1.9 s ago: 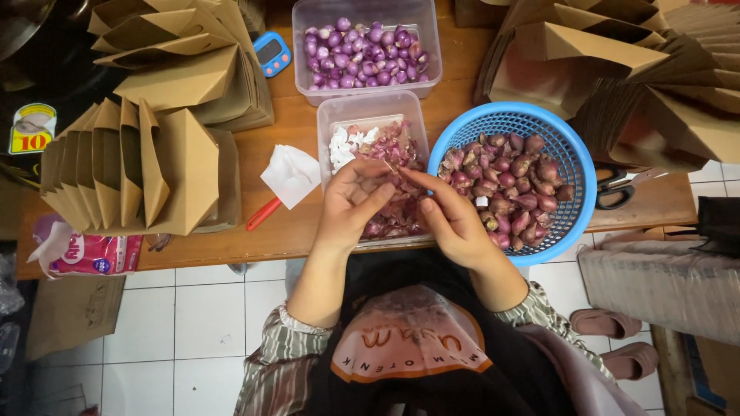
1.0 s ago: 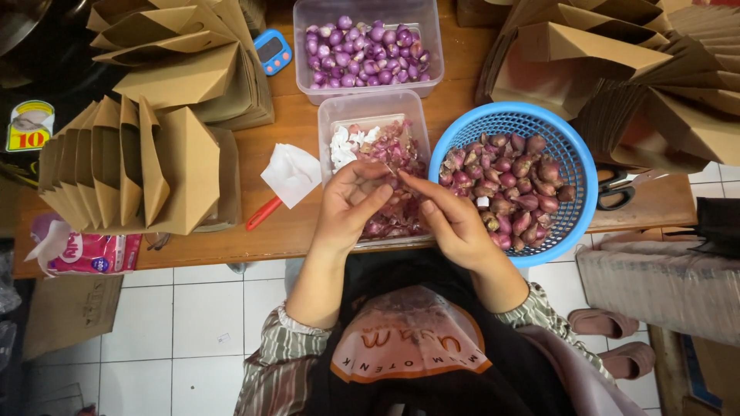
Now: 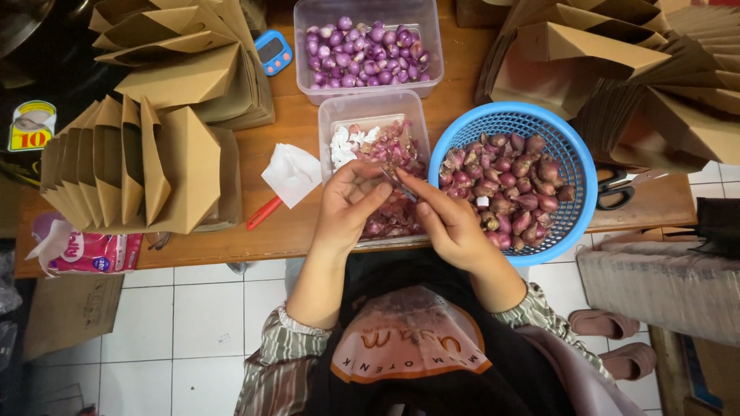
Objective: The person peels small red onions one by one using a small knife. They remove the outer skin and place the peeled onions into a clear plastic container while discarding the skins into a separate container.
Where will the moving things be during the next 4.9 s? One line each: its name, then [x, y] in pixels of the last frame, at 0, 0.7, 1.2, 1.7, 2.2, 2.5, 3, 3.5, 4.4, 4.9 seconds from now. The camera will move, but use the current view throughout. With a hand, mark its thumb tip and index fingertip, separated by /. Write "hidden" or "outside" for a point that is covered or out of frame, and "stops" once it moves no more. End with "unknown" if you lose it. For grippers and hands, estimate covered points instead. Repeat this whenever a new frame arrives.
small paring knife: [409, 192] [413, 189] [416, 189] [414, 191] [412, 194] [409, 194] [409, 194] [426, 180] [412, 198] [404, 196]
left hand: [386, 187]/[379, 174] [387, 188]/[384, 171] [392, 193]/[387, 173] [391, 190]/[384, 170] [392, 189]/[382, 171] [391, 190]/[381, 171] [392, 189]/[381, 172] [397, 196]/[386, 172] stops
right hand: [424, 204]/[400, 179] [430, 202]/[405, 182] [433, 199]/[409, 180] [425, 203]/[408, 178] [421, 204]/[398, 179] [422, 204]/[400, 178] [420, 201]/[397, 176] [442, 191]/[419, 171] [425, 209]/[403, 183] [421, 210]/[399, 183]

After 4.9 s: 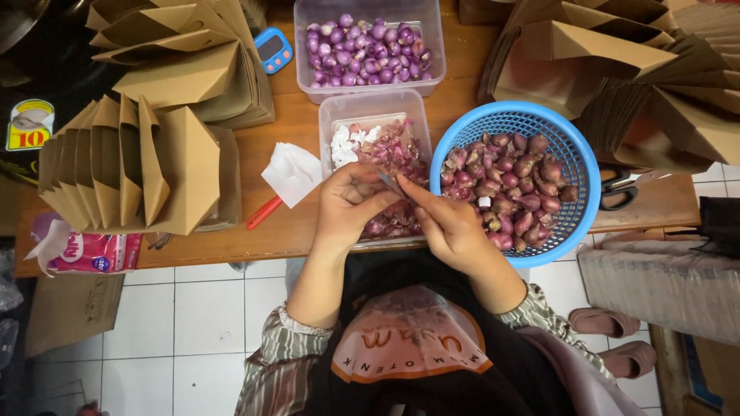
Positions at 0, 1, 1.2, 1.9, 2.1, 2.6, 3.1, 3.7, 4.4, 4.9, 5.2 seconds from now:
small paring knife: [405, 195] [416, 191] [416, 191] [422, 187] [426, 182] [414, 191] [413, 192] [413, 194] [412, 193] [413, 189] [422, 191]
left hand: [399, 197]/[382, 178] [395, 194]/[384, 172] [391, 190]/[389, 169] [392, 195]/[391, 171] [391, 191]/[391, 170] [389, 186]/[381, 170] [390, 189]/[384, 174] [393, 192]/[385, 171] [393, 193]/[387, 171] [405, 194]/[388, 185] [414, 196]/[400, 186]
right hand: [422, 210]/[400, 183] [430, 201]/[408, 180] [431, 201]/[409, 180] [438, 197]/[417, 175] [442, 194]/[422, 170] [424, 204]/[403, 178] [426, 201]/[402, 178] [424, 207]/[404, 180] [425, 206]/[403, 181] [427, 195]/[406, 172] [433, 196]/[414, 179]

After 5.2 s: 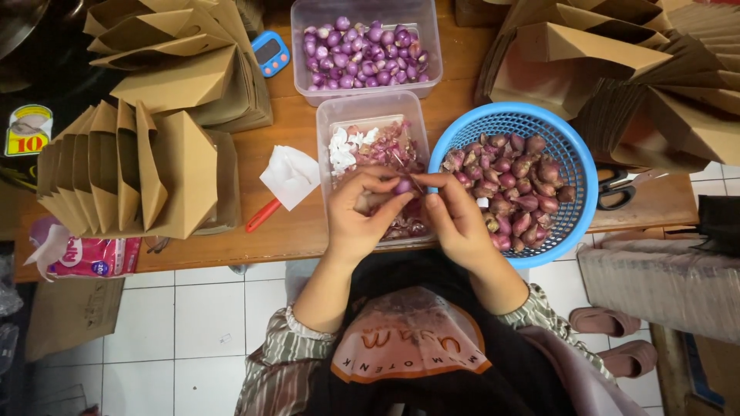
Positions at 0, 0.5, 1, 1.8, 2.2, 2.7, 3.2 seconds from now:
small red onion: [402, 186] [388, 178] stops
left hand: [412, 196]/[399, 186] [391, 189]/[382, 168] [394, 193]/[378, 172] [382, 183]/[389, 166] [392, 191]/[384, 171] [391, 187]/[383, 177] [396, 191]/[385, 173]

